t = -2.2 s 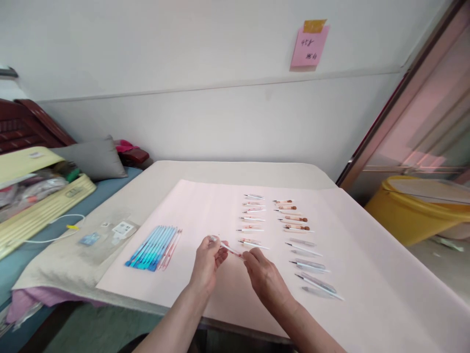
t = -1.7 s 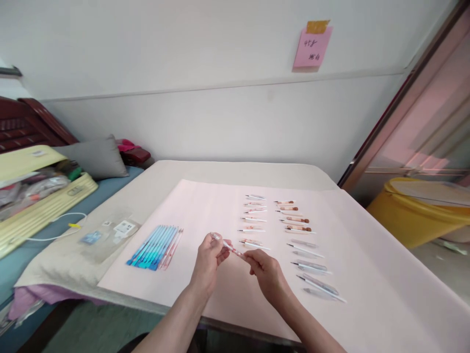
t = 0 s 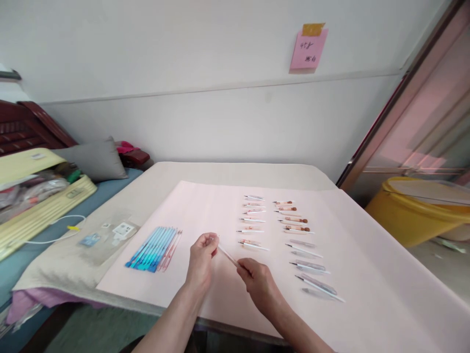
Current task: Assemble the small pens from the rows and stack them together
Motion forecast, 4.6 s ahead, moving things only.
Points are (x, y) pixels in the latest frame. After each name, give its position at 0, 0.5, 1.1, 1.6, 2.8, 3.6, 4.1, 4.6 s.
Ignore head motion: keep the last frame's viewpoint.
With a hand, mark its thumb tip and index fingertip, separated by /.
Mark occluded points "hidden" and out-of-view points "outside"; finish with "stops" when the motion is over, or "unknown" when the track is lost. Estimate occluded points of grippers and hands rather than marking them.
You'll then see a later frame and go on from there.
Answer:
pink patterned pen: (232, 260) (232, 260) (232, 259) (233, 258) (186, 236) (183, 234) stops
left hand: (219, 238)/(217, 235) (219, 238)/(214, 232) (222, 241)/(215, 233) (222, 241)/(216, 233) (188, 235)/(185, 233) (182, 238)/(179, 240) (180, 239)/(179, 241) (183, 242)/(182, 242)
right hand: (241, 267)/(243, 278) (241, 267)/(243, 279) (241, 267)/(244, 279) (241, 266)/(242, 278) (240, 263)/(237, 267) (260, 244)/(255, 250) (272, 236)/(266, 239) (274, 235)/(268, 239)

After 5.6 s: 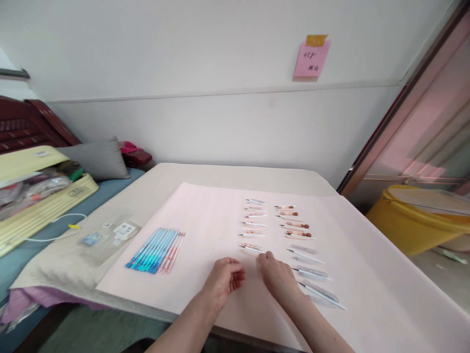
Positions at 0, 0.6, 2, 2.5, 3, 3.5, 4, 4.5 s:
orange patterned pen barrel: (253, 246) (253, 246) (253, 246) (253, 246) (253, 246) (253, 246) (253, 246) (244, 255)
white pen refill: (253, 250) (253, 250) (253, 251) (240, 257) (237, 262) (237, 260) (232, 260) (223, 255)
white pen grip with metal tip: hidden hidden (234, 262) (220, 251) (217, 249) (226, 252) (221, 250) (212, 246)
left hand: (243, 266)/(240, 265) (244, 270)/(240, 264) (234, 255)/(233, 258) (219, 245)/(219, 249) (216, 242)/(216, 245) (231, 247)/(232, 253) (227, 246)/(226, 250) (217, 242)/(216, 245)
right hand: (268, 264)/(263, 264) (258, 264)/(255, 261) (271, 263)/(265, 262) (255, 267)/(252, 268) (251, 269)/(250, 273) (250, 265)/(247, 273) (251, 258)/(248, 261) (254, 265)/(249, 264)

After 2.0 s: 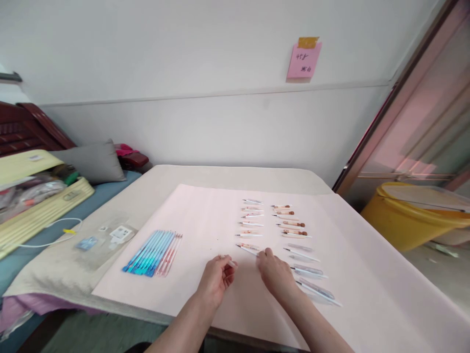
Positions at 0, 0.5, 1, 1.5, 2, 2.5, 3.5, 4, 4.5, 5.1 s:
orange patterned pen barrel: (250, 246) (250, 246) (250, 246) (250, 246) (250, 246) (241, 255) (234, 258) stops
white pen refill: (250, 251) (236, 258) (233, 263) (233, 260) (228, 260) (219, 256) (211, 250) stops
white pen grip with metal tip: (231, 263) (217, 252) (213, 250) (222, 252) (217, 250) (209, 247) (202, 245) stops
left hand: (231, 256)/(230, 258) (216, 246)/(216, 249) (213, 243)/(212, 246) (227, 248)/(229, 253) (224, 246)/(222, 251) (214, 243)/(213, 246) (204, 240)/(203, 243) stops
right hand: (268, 263)/(262, 262) (252, 267)/(249, 268) (248, 269)/(247, 273) (246, 265)/(243, 273) (248, 258)/(245, 261) (251, 265)/(246, 264) (245, 261)/(242, 265) stops

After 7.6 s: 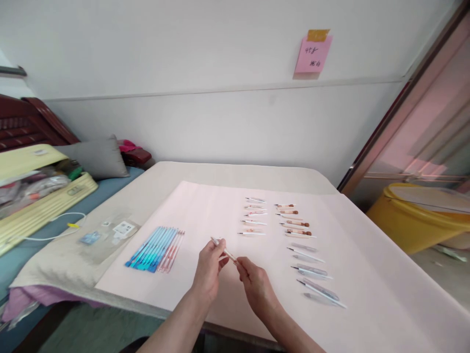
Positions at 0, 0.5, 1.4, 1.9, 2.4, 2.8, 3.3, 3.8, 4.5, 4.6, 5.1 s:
left hand: (223, 241)/(225, 246) (221, 241)/(220, 243) (220, 240)/(218, 239) (221, 239)/(217, 236) (219, 238)/(216, 236) (218, 237)/(213, 234) (219, 237)/(215, 234) (220, 237)/(218, 231) (222, 239)/(221, 240) stops

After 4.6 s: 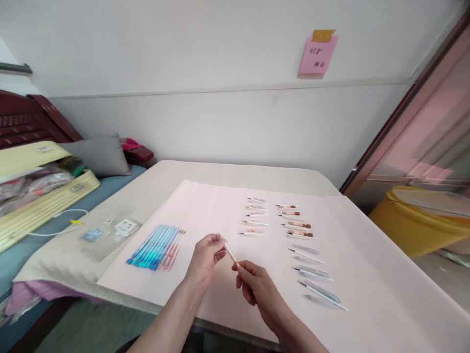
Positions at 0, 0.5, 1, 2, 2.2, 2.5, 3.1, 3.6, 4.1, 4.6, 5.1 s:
orange patterned pen barrel: (236, 263) (236, 268) (236, 260) (231, 262) (235, 262) (234, 262) (226, 261) (176, 260) stops
white pen grip with metal tip: (226, 248) (227, 249) (227, 245) (227, 247) (231, 248) (229, 248) (224, 237) (184, 239) stops
left hand: (224, 239)/(223, 241) (225, 240)/(224, 242) (223, 237)/(224, 234) (227, 238)/(229, 238) (231, 241)/(234, 242) (230, 240)/(233, 242) (228, 244)/(229, 244) (180, 235)/(180, 236) (202, 242)/(201, 244) (234, 250)/(234, 254) (228, 242)/(229, 244)
right hand: (237, 265)/(234, 270) (239, 267)/(233, 275) (238, 263)/(235, 269) (238, 265)/(232, 275) (240, 266)/(234, 273) (236, 271)/(232, 274) (234, 277)/(231, 276) (236, 280)/(233, 281) (244, 268)/(241, 271) (260, 246)/(257, 233) (252, 248)/(251, 246)

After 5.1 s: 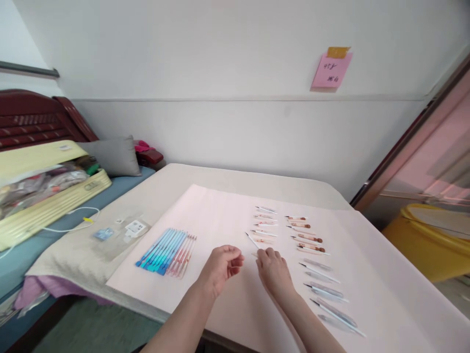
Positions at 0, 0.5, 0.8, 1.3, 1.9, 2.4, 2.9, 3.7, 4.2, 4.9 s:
white pen refill: (254, 242) (258, 252) (259, 253) (259, 253) (259, 253) (259, 253) (247, 269) (236, 274) (241, 264) (249, 268)
white pen grip with metal tip: hidden hidden hidden hidden (263, 284) (247, 275) (233, 254) (218, 244) (219, 245) (240, 258)
left hand: (240, 251)/(241, 254) (244, 260)/(242, 261) (244, 261)/(242, 260) (245, 262)/(244, 261) (241, 257)/(239, 256) (250, 268)/(248, 268) (231, 250)/(232, 251) (217, 240)/(216, 241) (218, 240)/(217, 241) (238, 247)/(239, 253)
right hand: (262, 260)/(260, 257) (262, 278)/(256, 279) (266, 279)/(265, 284) (276, 262)/(273, 257) (274, 283)/(272, 285) (254, 270)/(254, 280) (255, 282)/(250, 283) (254, 282)/(247, 282) (257, 277)/(257, 285) (257, 276)/(257, 283)

